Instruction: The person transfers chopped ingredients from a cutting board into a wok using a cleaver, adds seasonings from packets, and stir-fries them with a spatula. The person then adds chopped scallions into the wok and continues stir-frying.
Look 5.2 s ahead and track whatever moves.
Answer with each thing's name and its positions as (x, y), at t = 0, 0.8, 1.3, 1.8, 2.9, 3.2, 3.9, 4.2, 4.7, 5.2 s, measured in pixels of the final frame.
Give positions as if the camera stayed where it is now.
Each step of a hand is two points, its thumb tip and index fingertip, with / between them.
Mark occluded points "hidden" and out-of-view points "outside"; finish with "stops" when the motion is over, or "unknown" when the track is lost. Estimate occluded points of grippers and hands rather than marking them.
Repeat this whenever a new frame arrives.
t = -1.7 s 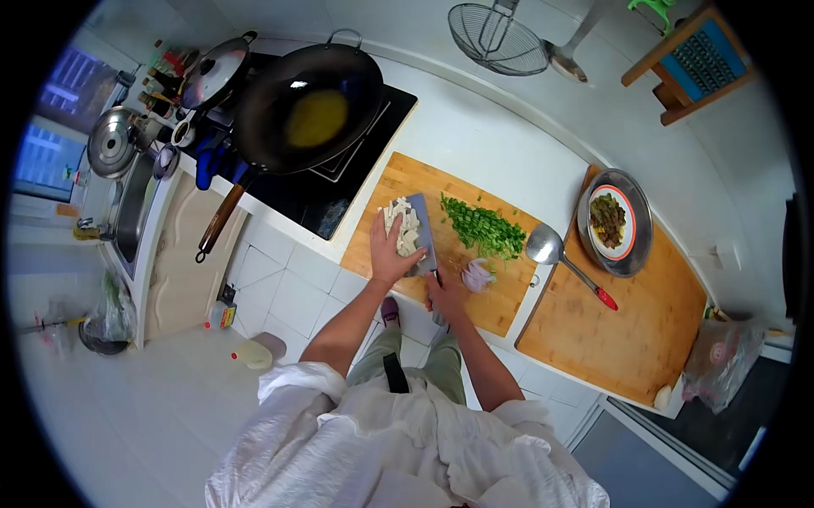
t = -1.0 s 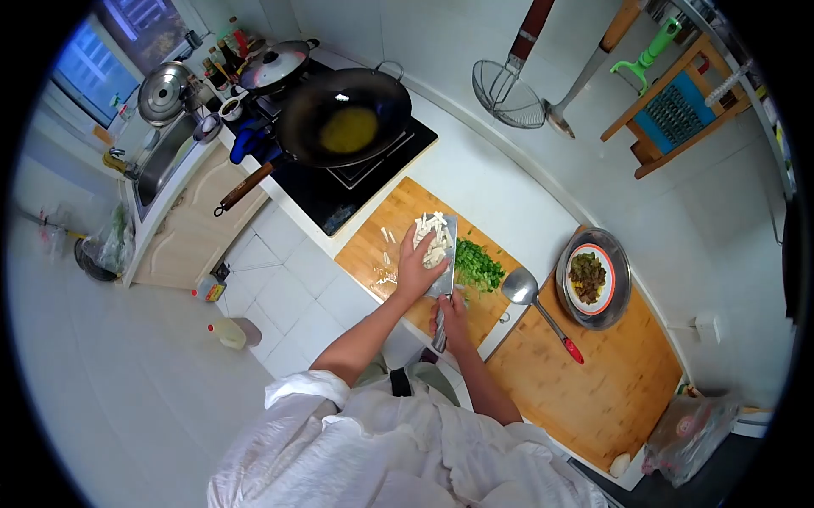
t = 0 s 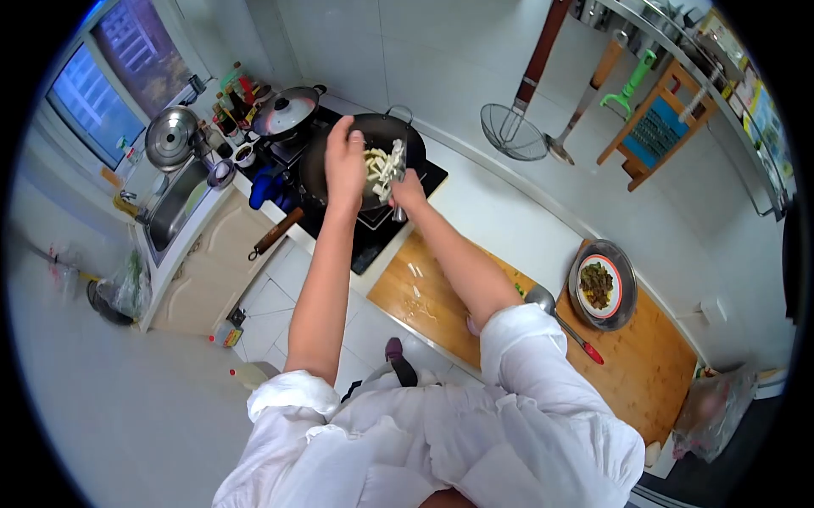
steel cleaver: (398, 175) (550, 303) (552, 321) (532, 318) (425, 201) (457, 207) (519, 342) (517, 349) (511, 345) (469, 335)
pile of pale chopped strips: (385, 169) (367, 174) stops
left hand: (357, 132)/(352, 120) (520, 386)/(523, 372) (537, 399)/(535, 379) (533, 406)/(543, 359) (408, 187)/(403, 159) (389, 157)/(363, 126) (500, 432)/(475, 397) (490, 429)/(462, 399) (462, 404)/(434, 379) (420, 335)/(408, 306)
right hand: (394, 182)/(398, 179) (555, 327)/(552, 317) (557, 343)/(555, 337) (543, 339)/(540, 333) (439, 219)/(436, 212) (471, 228)/(468, 218) (524, 368)/(523, 354) (522, 372)/(521, 359) (516, 368)/(516, 357) (474, 354)/(473, 352)

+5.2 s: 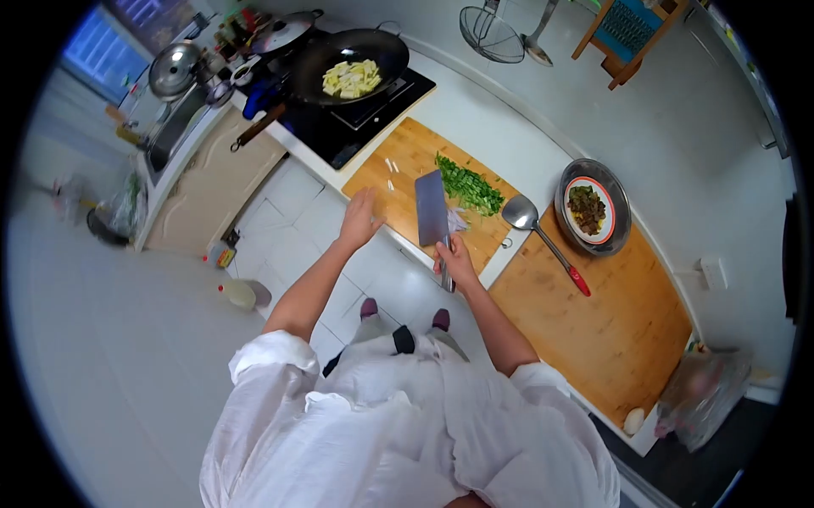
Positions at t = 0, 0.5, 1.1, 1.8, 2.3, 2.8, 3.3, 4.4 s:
steel cleaver: (434, 222) (414, 199) (411, 186) (402, 118) (452, 195) (424, 199) (417, 192) (417, 192)
left hand: (384, 219)/(372, 187) (407, 177)/(396, 153) (410, 156)/(404, 139) (333, 44)/(325, 23) (362, 157)/(351, 108) (347, 168)/(334, 119) (311, 103)/(310, 60) (351, 119)/(340, 69)
right hand: (438, 243)/(439, 242) (412, 218)/(413, 218) (404, 204)/(406, 207) (395, 128)/(398, 131) (464, 228)/(462, 215) (427, 239)/(425, 217) (391, 174)/(391, 161) (381, 71)/(382, 57)

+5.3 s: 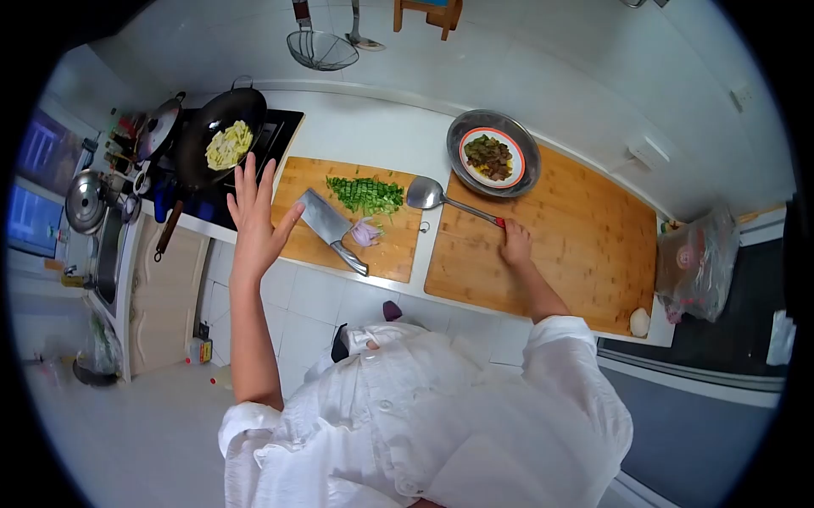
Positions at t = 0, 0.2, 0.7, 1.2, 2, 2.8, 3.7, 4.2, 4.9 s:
pile of pale chopped strips: (229, 145) (229, 145) (229, 145) (229, 145) (195, 160) (167, 194) (196, 155) (190, 176) (203, 152)
red-handled metal spatula: (462, 206) (460, 209) (421, 198) (227, 174) (223, 130) (234, 159) (226, 131) (222, 142) (216, 136)
right hand: (505, 238)/(506, 224) (502, 234)/(503, 225) (428, 267)/(427, 261) (219, 214)/(220, 196) (204, 155)/(207, 148) (224, 176)/(219, 171) (207, 148)/(212, 145) (217, 158)/(209, 153) (201, 155)/(204, 149)

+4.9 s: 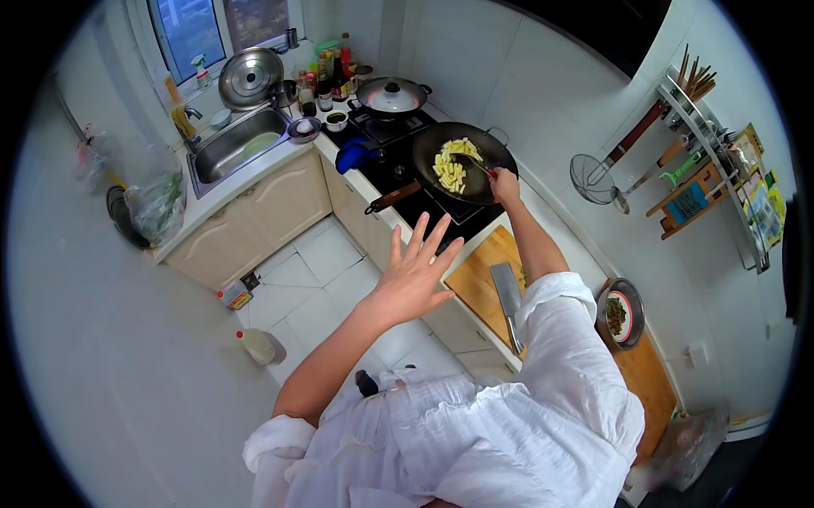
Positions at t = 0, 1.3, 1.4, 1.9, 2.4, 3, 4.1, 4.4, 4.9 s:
red-handled metal spatula: (481, 165) (492, 196) (492, 197) (527, 216) (546, 231) (544, 220) (527, 216) (500, 207) (448, 188)
clear silvery seasoning packet: hidden (768, 223) (768, 223) (768, 223) (768, 223) (766, 229) hidden (704, 196) (547, 145)
left hand: (449, 293)/(457, 241) (476, 318)/(494, 263) unknown
right hand: (493, 178)/(493, 175) (502, 233)/(507, 221) (502, 230)/(508, 218) (536, 251)/(536, 244) (568, 267)/(568, 250) (774, 242)/(774, 246) unknown

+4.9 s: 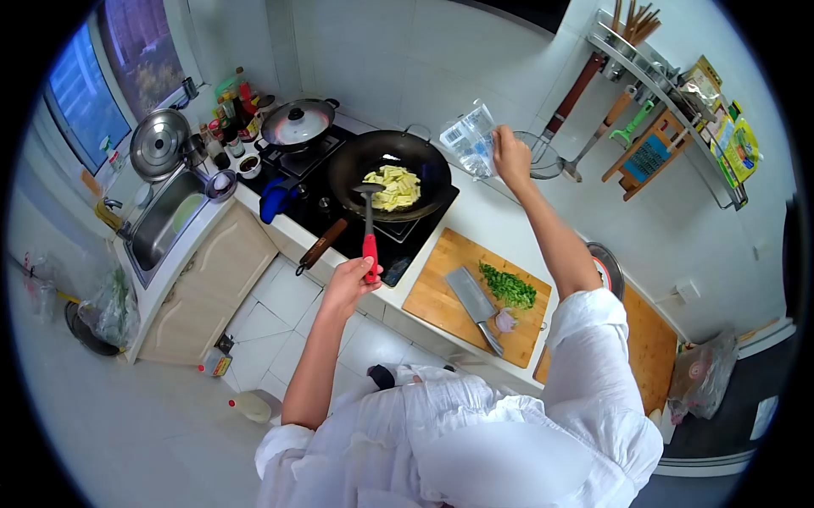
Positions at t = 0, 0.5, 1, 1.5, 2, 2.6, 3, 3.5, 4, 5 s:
red-handled metal spatula: (369, 229) (356, 227) (354, 227) (351, 230) (351, 234) (358, 233) (375, 231) (388, 212) stops
clear silvery seasoning packet: (471, 141) (440, 125) (441, 118) (430, 113) (417, 108) (476, 96) (582, 106) (760, 175) (737, 151) (738, 149)
left hand: (369, 258)/(376, 263) (348, 257)/(356, 263) (346, 257)/(353, 263) (344, 258)/(353, 267) (345, 264)/(353, 270) (355, 261)/(361, 267) (375, 256)/(381, 260) (368, 252)/(385, 259) (628, 226)/(622, 212) (717, 108)/(710, 93)
right hand: (494, 135)/(498, 136) (459, 121)/(458, 114) (456, 111)/(456, 106) (446, 105)/(448, 100) (432, 102)/(435, 96) (498, 97)/(499, 101) (614, 124)/(607, 123) (773, 192)/(770, 191) (748, 167)/(749, 166) (741, 214)/(752, 207)

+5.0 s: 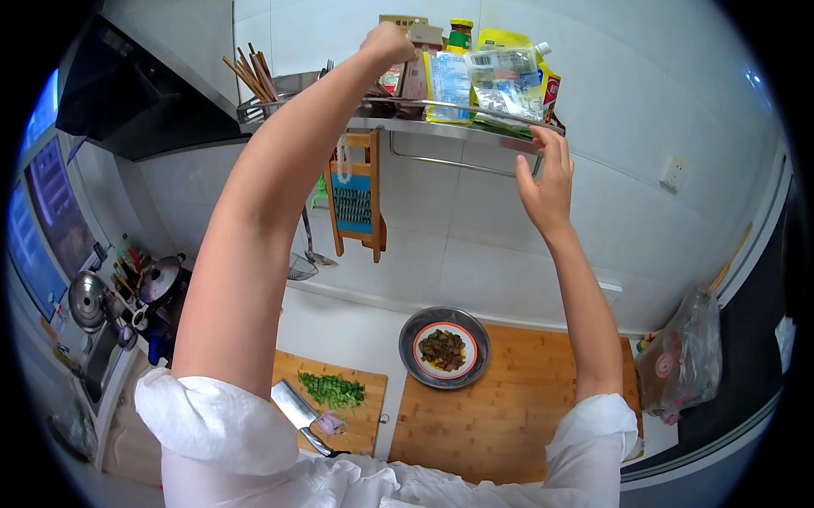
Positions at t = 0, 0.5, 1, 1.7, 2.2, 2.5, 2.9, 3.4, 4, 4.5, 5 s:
red-handled metal spatula: (195, 347) (195, 347) (195, 347) (195, 347) (195, 347) (195, 347) (171, 350) (154, 362) (148, 368) (150, 368) (158, 360)
red and white spice box: (415, 80) (329, 110) (238, 371) (168, 391) (192, 361) (207, 322) (214, 293) (209, 285) (194, 288) (188, 284) (171, 253)
left hand: (416, 58)/(399, 50) (311, 37)/(296, 26) (234, 367)/(228, 349) (162, 383)/(162, 371) (175, 370)/(171, 367) (184, 366)/(203, 378) (167, 369)/(173, 378) (148, 386)/(155, 397) (142, 395)/(150, 404) (143, 395)/(152, 404) (148, 388)/(154, 399)
right hand: (522, 161)/(533, 129) (472, 173)/(475, 145) (236, 345)/(234, 331) (154, 343)/(156, 344) (179, 337)/(184, 337) (190, 305)/(196, 305) (195, 281)/(200, 271) (191, 278)/(196, 266) (178, 282)/(182, 271) (177, 267)/(183, 264) (172, 231)/(183, 210)

